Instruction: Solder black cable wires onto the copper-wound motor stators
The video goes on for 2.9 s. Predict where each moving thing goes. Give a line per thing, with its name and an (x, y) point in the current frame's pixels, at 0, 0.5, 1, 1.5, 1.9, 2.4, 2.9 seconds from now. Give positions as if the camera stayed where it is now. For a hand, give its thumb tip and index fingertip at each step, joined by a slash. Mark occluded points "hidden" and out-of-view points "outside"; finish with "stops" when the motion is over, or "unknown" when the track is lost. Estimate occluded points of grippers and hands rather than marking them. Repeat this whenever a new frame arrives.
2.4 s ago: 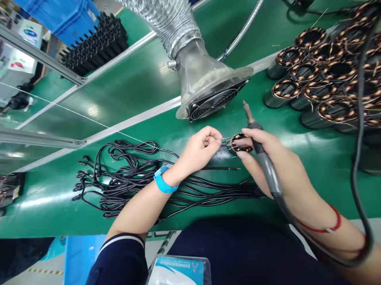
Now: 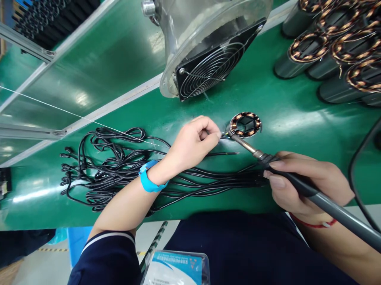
soldering iron: (296, 183) (301, 175) (280, 147) (258, 145) (269, 149) (267, 140) (314, 187)
left hand: (217, 135)/(216, 140) (217, 134)/(217, 138) (216, 134)/(216, 138) (220, 134)/(220, 138) (225, 141)/(230, 142) (217, 138)/(217, 141) (219, 141)/(220, 146)
right hand: (263, 172)/(263, 170) (264, 167)/(274, 152) (247, 138)/(248, 108) (234, 138)/(233, 117) (235, 141)/(246, 113) (242, 131)/(241, 111) (275, 170)/(284, 167)

